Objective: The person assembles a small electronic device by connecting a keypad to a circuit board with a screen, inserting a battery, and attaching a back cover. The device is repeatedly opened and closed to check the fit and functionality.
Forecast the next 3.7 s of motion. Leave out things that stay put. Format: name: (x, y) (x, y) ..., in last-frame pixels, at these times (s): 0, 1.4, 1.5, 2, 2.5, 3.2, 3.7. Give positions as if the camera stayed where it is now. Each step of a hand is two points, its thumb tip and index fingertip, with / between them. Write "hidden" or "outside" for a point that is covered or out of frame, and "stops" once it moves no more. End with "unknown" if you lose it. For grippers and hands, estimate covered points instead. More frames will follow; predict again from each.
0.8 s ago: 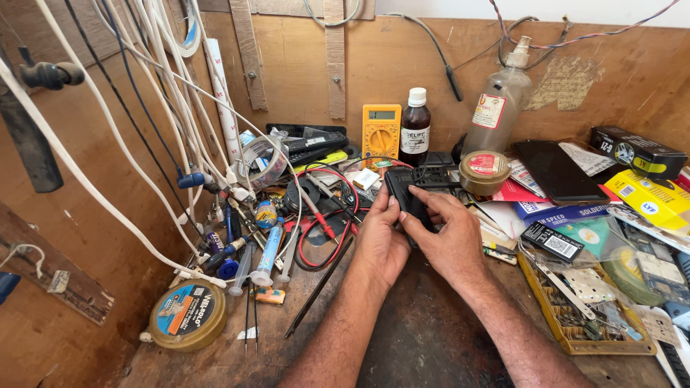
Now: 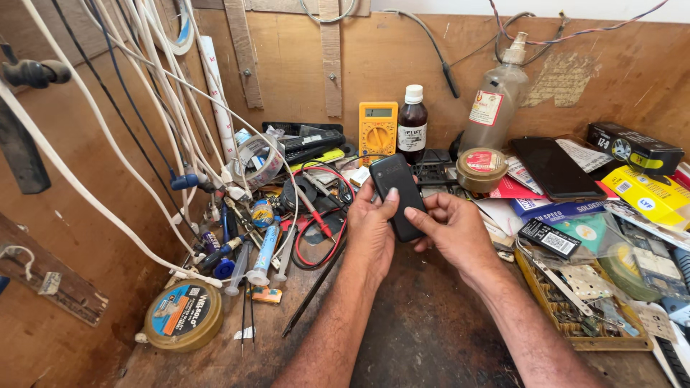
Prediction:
black keypad phone: (399, 197) (419, 209) (415, 210) (406, 212) (408, 212) (420, 228) (411, 220)
left hand: (396, 190)/(393, 171) (404, 200)/(399, 175) (396, 188)/(396, 180) (403, 189)/(389, 177) (388, 191)/(388, 185) (400, 212)/(391, 196) (438, 235)/(394, 203)
right hand: (409, 213)/(410, 213) (434, 208)/(434, 195) (429, 215)/(430, 202) (407, 219)/(416, 202) (396, 247)/(405, 199) (418, 248)/(430, 211) (482, 288)/(477, 261)

